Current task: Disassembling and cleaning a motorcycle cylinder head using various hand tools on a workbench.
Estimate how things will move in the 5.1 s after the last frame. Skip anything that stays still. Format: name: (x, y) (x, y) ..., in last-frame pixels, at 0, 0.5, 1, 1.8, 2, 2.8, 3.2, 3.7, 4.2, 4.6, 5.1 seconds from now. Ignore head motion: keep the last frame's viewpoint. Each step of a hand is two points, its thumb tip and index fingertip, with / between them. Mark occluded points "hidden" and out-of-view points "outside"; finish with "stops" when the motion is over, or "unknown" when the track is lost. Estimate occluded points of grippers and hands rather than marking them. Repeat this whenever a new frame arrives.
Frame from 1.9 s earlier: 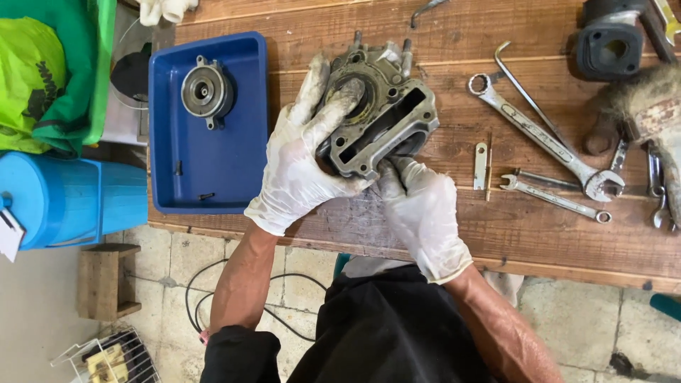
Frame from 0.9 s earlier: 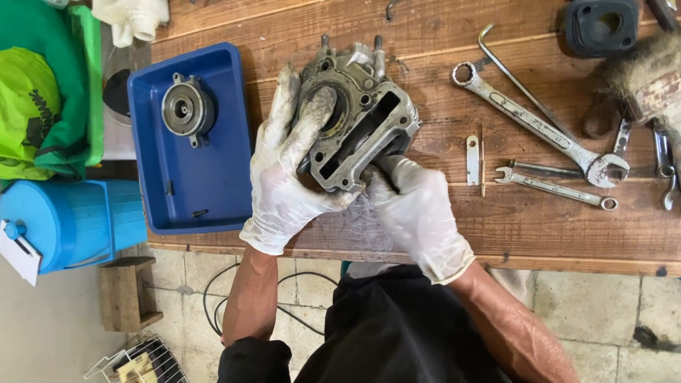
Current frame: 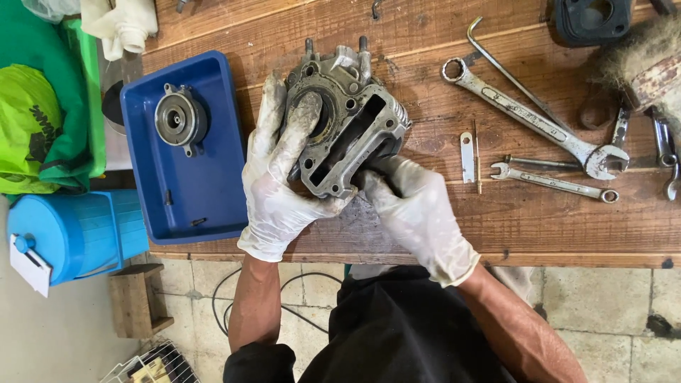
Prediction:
grey metal cylinder head: (340, 126) (341, 127) (343, 127) (334, 129) (334, 129) (333, 105) (339, 138) (335, 146) (349, 150) (365, 210) (363, 222)
left hand: (354, 179)/(306, 108) (358, 181)/(308, 108) (353, 203)/(275, 110) (180, 193)/(159, 178) (306, 215)/(249, 150) (337, 149)/(284, 64) (362, 209)/(253, 98) (310, 163)/(250, 80) (361, 145)/(337, 85) (360, 245)/(354, 164) (352, 260)/(354, 191)
right hand: (362, 178)/(357, 169) (363, 182)/(359, 171) (386, 182)/(391, 171) (355, 248)/(340, 219) (377, 220)/(365, 197) (418, 170)/(420, 138) (402, 166)/(409, 119) (369, 229)/(406, 172) (421, 175)/(413, 137) (426, 246)/(419, 205) (409, 264)/(398, 212)

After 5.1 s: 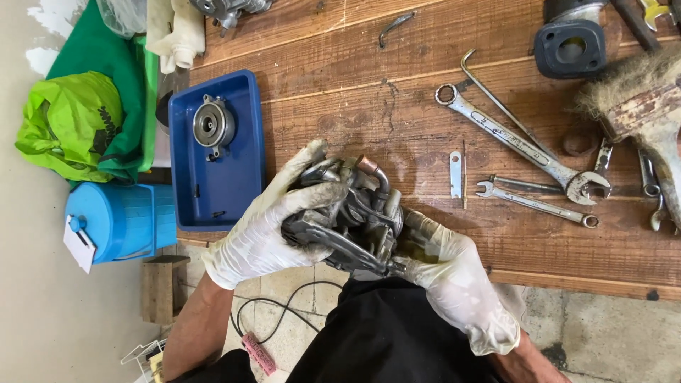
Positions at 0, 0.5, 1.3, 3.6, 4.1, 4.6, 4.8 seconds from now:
grey metal cylinder head: (349, 218) (340, 177) (332, 162) (315, 163) (318, 166) (321, 186) (326, 196)
large combination wrench: hidden hidden outside hidden (467, 237) (354, 210) (346, 225)
left hand: (335, 250)/(334, 185) (318, 194)/(321, 135) (323, 188)/(290, 130) (318, 193)/(310, 164) (290, 159)/(301, 147) (284, 189)/(291, 172) (287, 224)/(295, 200)
right hand: (383, 258)/(383, 213) (379, 244)/(405, 185) (462, 285)/(456, 254) unknown

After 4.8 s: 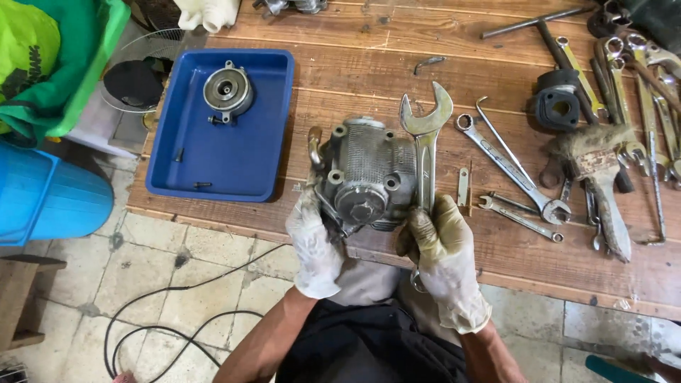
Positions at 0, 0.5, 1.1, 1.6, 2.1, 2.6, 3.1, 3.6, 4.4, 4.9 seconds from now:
grey metal cylinder head: (365, 176) (370, 193) (373, 195) (382, 198) (383, 210) (380, 211) (385, 211) (390, 192) stops
large combination wrench: (426, 183) (456, 215) (455, 285) (432, 276) (410, 279) (409, 283) (443, 248) (548, 214) (551, 227) (545, 225)
round metal valve cap with hex top: (362, 204) (362, 204) (362, 204) (386, 250) (375, 245) (370, 247) (364, 238) (370, 231) (372, 230) (427, 214)
left hand: (328, 191)/(333, 173) (334, 233)/(322, 201) (366, 215)/(376, 148) (410, 190)/(409, 149) (423, 203)/(447, 169) (426, 203)/(436, 176) (438, 205)/(451, 187) (387, 260)/(366, 226) (340, 238)/(337, 212) (392, 256)/(392, 175)
right hand: (411, 209)/(409, 214) (451, 230)/(450, 224) (454, 293)/(449, 287) (440, 289)/(439, 276) (419, 291)/(418, 261) (406, 291)/(407, 259) (499, 299)/(505, 288) (559, 243)/(565, 217) (358, 264)/(379, 235) (506, 237)/(538, 226)

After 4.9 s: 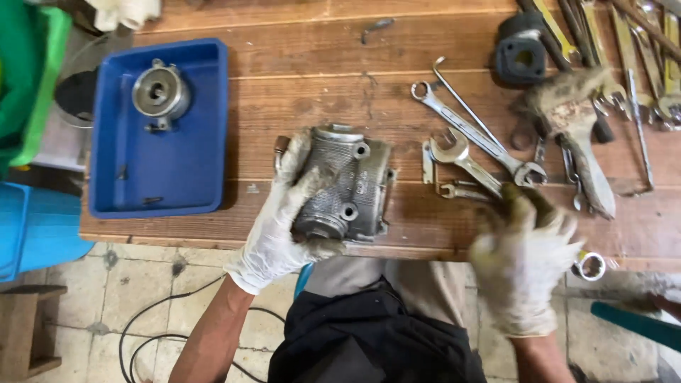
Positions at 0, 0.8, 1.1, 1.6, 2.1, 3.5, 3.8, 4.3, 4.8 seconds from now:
grey metal cylinder head: (340, 186) (351, 171) (345, 163) (353, 150) (352, 159) (355, 142) (357, 106) (363, 93) (355, 86)
large combination wrench: (509, 197) (639, 95) (618, 89) (614, 96) stops
round metal valve cap with hex top: (319, 229) (319, 229) (319, 229) (368, 194) (361, 200) (376, 183) (388, 139) (393, 130) (391, 122)
left hand: (339, 258)/(323, 170) (401, 208)/(314, 165) (378, 232)/(300, 174) (310, 186)/(300, 125) (308, 187)/(302, 132) (355, 194)/(313, 131) (375, 173)/(313, 105) (357, 134)/(299, 65) (367, 157)/(309, 81)
right hand: (476, 211)/(507, 195) (626, 102)/(656, 99) (613, 106)/(623, 81) (361, 217)/(377, 177) (347, 220)/(378, 169) (358, 217)/(407, 165) (371, 180)/(401, 121) (391, 185)/(407, 131) (377, 173)/(400, 116)

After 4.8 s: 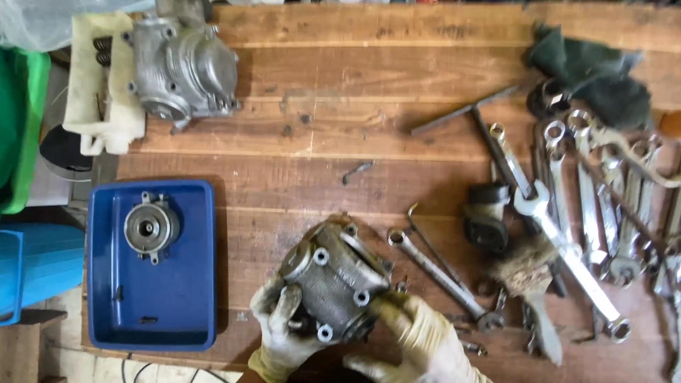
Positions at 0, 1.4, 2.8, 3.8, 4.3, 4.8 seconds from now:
grey metal cylinder head: (332, 282) (332, 242) (330, 253) (343, 259) (324, 254) (320, 248)
round metal valve cap with hex top: (362, 327) (373, 267) (151, 296) stops
left hand: (342, 336)/(289, 284) (348, 286)/(290, 246) (336, 320)/(308, 248) (353, 312)/(287, 239) (310, 290)/(283, 250) (318, 324)/(307, 306)
right hand: (350, 361)/(372, 307) (345, 301)/(375, 255) (389, 291)/(387, 272) (365, 314)/(383, 270) (373, 267)/(365, 235) (342, 192)/(339, 170)

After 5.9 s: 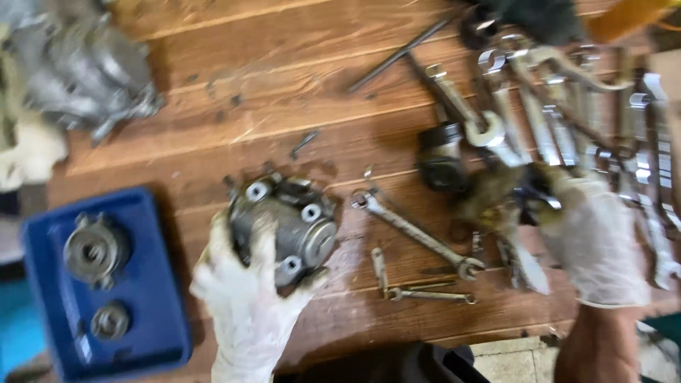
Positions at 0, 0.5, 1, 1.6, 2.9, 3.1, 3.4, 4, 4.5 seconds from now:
grey metal cylinder head: (282, 229) (276, 225) (259, 206) (281, 212) (277, 219) (263, 232) (262, 225) (284, 229) (287, 232)
large combination wrench: (532, 181) (536, 170) (432, 251) (358, 267) (339, 329) (363, 311) (354, 275) (516, 177) (492, 171)
left hand: (328, 274)/(265, 221) (310, 276)/(273, 199) (323, 249)/(225, 177) (329, 253)/(252, 187) (304, 216)/(258, 186) (300, 251)/(252, 196) (326, 249)/(228, 211) (329, 287)/(274, 203) (323, 280)/(281, 204)
right hand: (540, 198)/(538, 167) (569, 191)/(550, 188) (435, 270)/(424, 220) (374, 281)/(365, 232) (322, 283)/(306, 238) (350, 279)/(327, 219) (354, 273)/(335, 213) (504, 181)/(521, 133) (459, 185)/(445, 156)

